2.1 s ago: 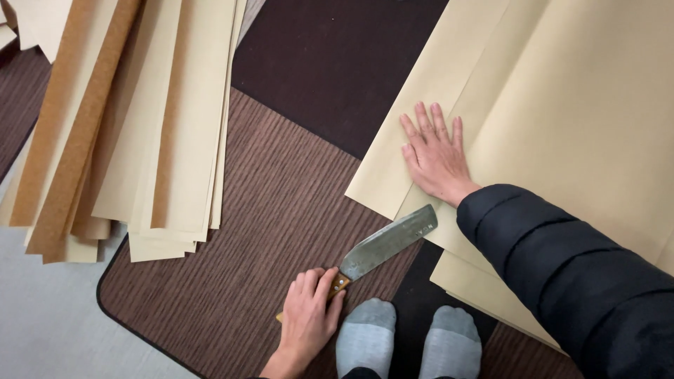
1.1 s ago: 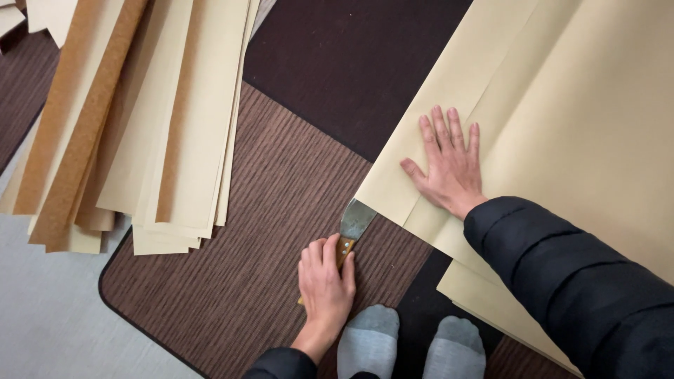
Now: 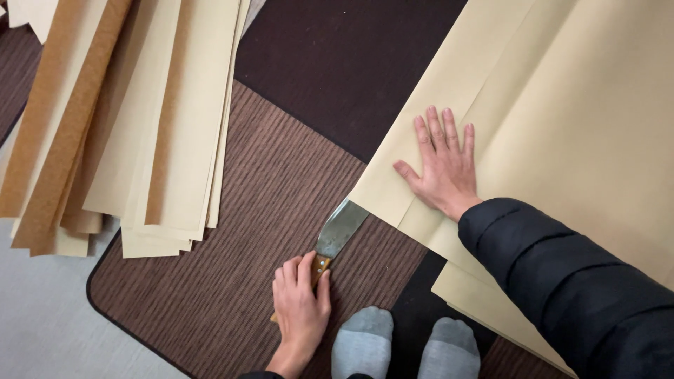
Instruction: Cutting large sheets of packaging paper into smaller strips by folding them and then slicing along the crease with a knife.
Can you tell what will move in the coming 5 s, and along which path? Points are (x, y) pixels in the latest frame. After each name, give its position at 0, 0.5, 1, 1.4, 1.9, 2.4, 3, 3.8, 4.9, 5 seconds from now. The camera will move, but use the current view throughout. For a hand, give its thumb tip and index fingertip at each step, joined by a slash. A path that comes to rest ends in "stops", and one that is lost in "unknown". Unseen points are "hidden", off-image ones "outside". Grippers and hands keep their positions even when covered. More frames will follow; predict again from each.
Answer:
knife with wooden handle: (337, 235) (336, 231) (337, 236) (343, 222) (355, 191) (360, 171) (360, 171) (357, 177) (377, 125) (378, 119)
left hand: (326, 275)/(313, 253) (326, 270)/(313, 248) (327, 274)/(313, 253) (332, 259)/(320, 236) (346, 228)/(334, 206) (388, 227)/(389, 200) (380, 226)/(382, 202) (346, 211)/(332, 191) (368, 158)/(355, 138) (370, 151)/(357, 132)
right hand: (398, 164)/(420, 117) (399, 164)/(420, 118) (400, 180)/(420, 132) (398, 187)/(420, 137) (394, 191)/(416, 142) (402, 186)/(417, 140) (431, 84)/(446, 46) stops

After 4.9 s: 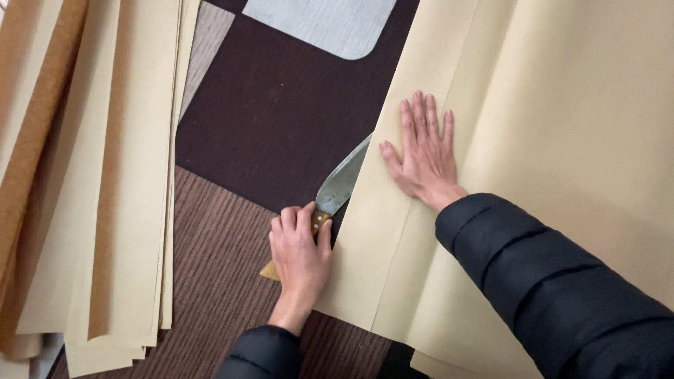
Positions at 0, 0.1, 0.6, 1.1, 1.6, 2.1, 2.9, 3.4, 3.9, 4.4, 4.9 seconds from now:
knife with wooden handle: (335, 193) (336, 186) (350, 144) (353, 134) (351, 131) (355, 138) (370, 87) (385, 42) outside outside outside
left hand: (331, 224)/(315, 206) (332, 217)/(316, 199) (346, 177)/(329, 159) (376, 188)/(376, 175) (349, 175)/(349, 148) (343, 182)/(329, 161) (361, 136)/(344, 118) (374, 97)/(358, 79) (389, 55)/(370, 41) (401, 18)/(384, 6) (360, 59)/(341, 48)
right hand: (385, 144)/(405, 102) (385, 144)/(405, 102) (383, 145)/(405, 100) (386, 136)/(412, 95) (418, 69)/(427, 34) (420, 70)/(440, 30) (418, 70)/(442, 27) (415, 71)/(444, 26) (412, 72)/(444, 26) (411, 73)/(443, 27) (423, 57)/(438, 23)

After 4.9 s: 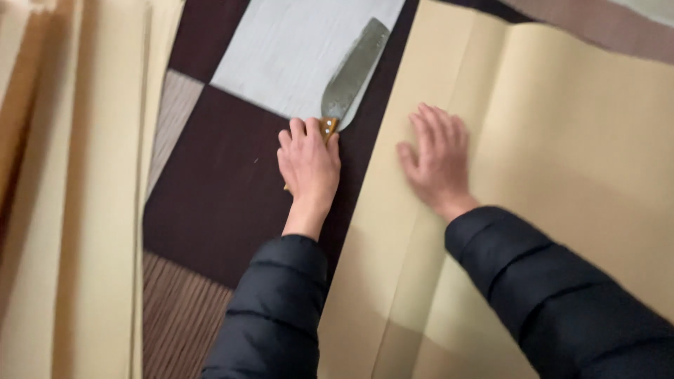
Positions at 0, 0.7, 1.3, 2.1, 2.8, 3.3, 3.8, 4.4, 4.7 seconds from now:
knife with wooden handle: (337, 101) (290, 286) outside outside outside outside outside (291, 295) (216, 321)
long tan paper strip: (390, 200) (390, 200) (391, 228) (400, 259) (280, 309) (131, 298) (96, 307) stops
left hand: (337, 142)/(317, 133) (306, 269)/(290, 242) outside/(306, 360) outside outside outside outside (274, 284)/(282, 253) (225, 326)/(227, 290)
right hand: (397, 144)/(410, 113) (367, 343)/(362, 343) outside (399, 303)/(401, 292) (310, 265)/(315, 226) (185, 291)/(225, 253) (272, 322)/(269, 298) outside/(397, 328) outside/(385, 326)

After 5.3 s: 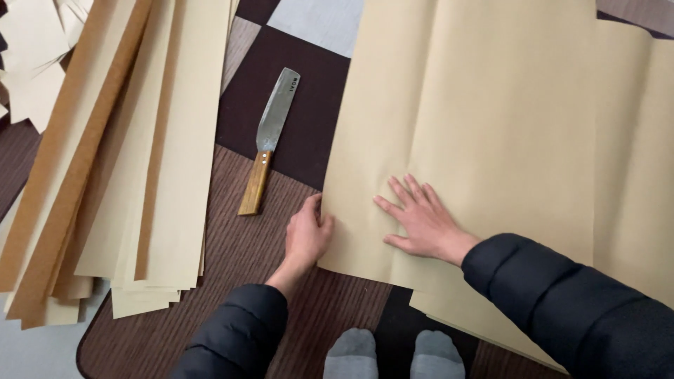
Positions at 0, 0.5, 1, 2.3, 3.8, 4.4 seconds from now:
large tan paper sheet: (469, 142) (483, 148) (483, 162) (486, 181) (489, 184) (489, 175)
left hand: (332, 223)/(320, 198) (365, 232)/(369, 198) (357, 244)/(366, 209) (365, 253)/(378, 215) (366, 254)/(379, 217) (362, 257)/(373, 222)
right hand: (388, 240)/(378, 199) (383, 184)/(388, 194) (396, 192)/(399, 197) (412, 203)/(422, 209) (412, 204)/(424, 214) (382, 225)/(377, 206)

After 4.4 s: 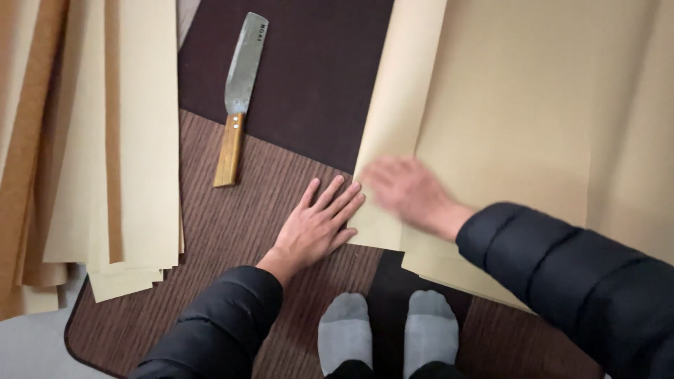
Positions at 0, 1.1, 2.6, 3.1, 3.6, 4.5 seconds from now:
large tan paper sheet: (487, 126) (480, 127) (475, 125) (463, 119) (462, 102) (453, 85)
left hand: (355, 231)/(363, 193) (345, 234)/(357, 198) (332, 224)/(344, 207) (340, 206)/(345, 171) (340, 201)/(344, 168) (343, 180)/(337, 163)
right hand: (374, 194)/(366, 175) (359, 205)/(346, 177) (363, 155)/(350, 129) (358, 138)/(345, 115) (351, 101)/(349, 72) (357, 36)/(358, 12)

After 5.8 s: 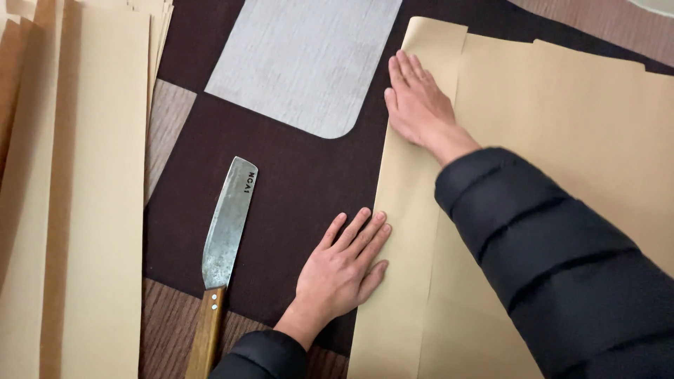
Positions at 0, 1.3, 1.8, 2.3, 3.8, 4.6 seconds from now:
knife with wooden handle: (218, 272) (218, 272) (218, 272) (218, 272) (201, 301) (205, 344)
large tan paper sheet: (511, 232) (507, 214) (528, 246) (522, 271) (513, 327) (513, 327)
left hand: (385, 264)/(385, 223) (386, 265)/(389, 224) (382, 261)/(385, 224) (362, 367)/(368, 326) (228, 346)/(206, 318) outside
right hand: (391, 90)/(395, 58) (373, 69)/(400, 36) (344, 169)/(375, 128) (345, 228)/(366, 182) (363, 326)/(359, 283) (339, 342)/(347, 284)

